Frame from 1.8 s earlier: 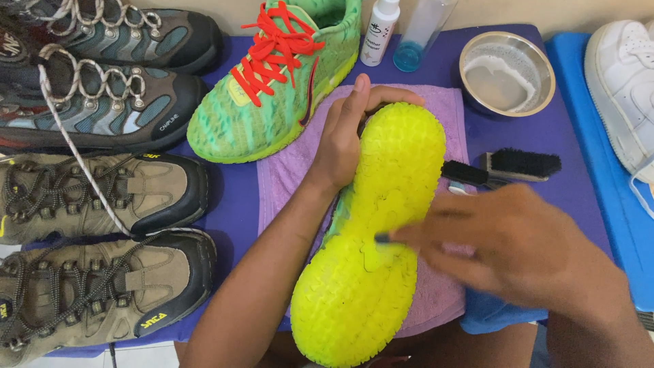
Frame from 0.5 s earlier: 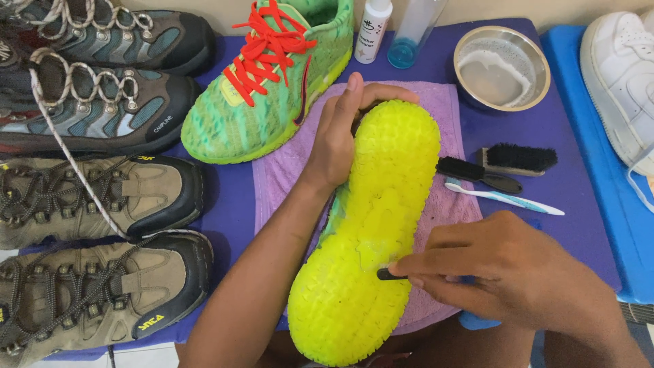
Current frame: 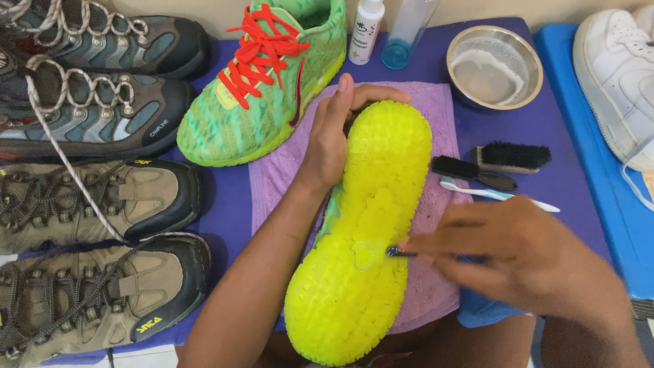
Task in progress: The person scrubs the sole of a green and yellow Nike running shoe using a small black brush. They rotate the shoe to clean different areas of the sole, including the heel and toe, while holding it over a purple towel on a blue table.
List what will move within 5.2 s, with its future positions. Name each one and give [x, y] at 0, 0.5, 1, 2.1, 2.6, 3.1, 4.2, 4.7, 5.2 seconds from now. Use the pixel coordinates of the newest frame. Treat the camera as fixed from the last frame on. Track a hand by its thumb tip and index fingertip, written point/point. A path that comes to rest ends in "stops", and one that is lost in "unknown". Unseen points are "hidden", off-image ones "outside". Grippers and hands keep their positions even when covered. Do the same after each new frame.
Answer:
green and yellow Nike running shoe: [361, 231] [362, 232] [366, 232] [367, 232] [367, 231] [368, 231] [349, 231] [344, 222] [366, 151]
small black brush with pale bristles: [404, 251] [385, 303] [374, 272] [373, 273] [388, 317] [387, 306] [432, 198] [444, 198] [453, 196]
left hand: [343, 79]/[404, 100] [343, 79]/[404, 99] [342, 77]/[404, 96] [342, 79]/[405, 99] [344, 79]/[406, 100] [340, 78]/[404, 98] [320, 74]/[372, 87] [291, 69]/[351, 73] [158, 117]/[283, 61]
right hand: [425, 268]/[397, 249] [400, 315]/[375, 302] [395, 278]/[386, 266] [374, 281]/[388, 279] [378, 328]/[385, 325] [389, 319]/[389, 307] [430, 211]/[438, 199] [448, 206]/[459, 177] [456, 207]/[464, 172]

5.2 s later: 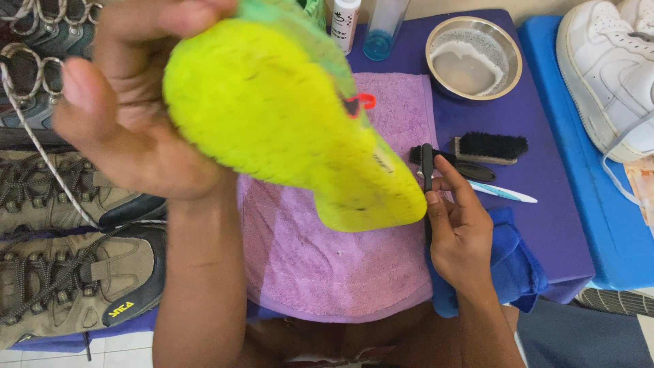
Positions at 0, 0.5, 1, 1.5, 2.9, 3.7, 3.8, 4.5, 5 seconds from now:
green and yellow Nike running shoe: [294, 123] [246, 171] [233, 197] [341, 191] [329, 181] [318, 163] [326, 152] [344, 149] [328, 129]
small black brush with pale bristles: [428, 186] [427, 199] [442, 195] [443, 193] [437, 199] [438, 197] [438, 197] [436, 197] [382, 173]
left hand: [63, 78]/[196, 28] [85, 196]/[134, 101] [130, 308]/[101, 207] [333, 289]/[286, 250] [285, 144]/[315, 127] [277, 127]/[299, 107] [273, 126]/[298, 99] [270, 136]/[299, 115] [278, 143]/[300, 125]
right hand: [431, 196]/[439, 162] [430, 204]/[437, 165] [446, 199]/[457, 164] [446, 197]/[460, 162] [440, 194]/[463, 158] [441, 192]/[464, 158] [441, 193]/[464, 159] [439, 193]/[459, 156] [392, 167]/[409, 132]

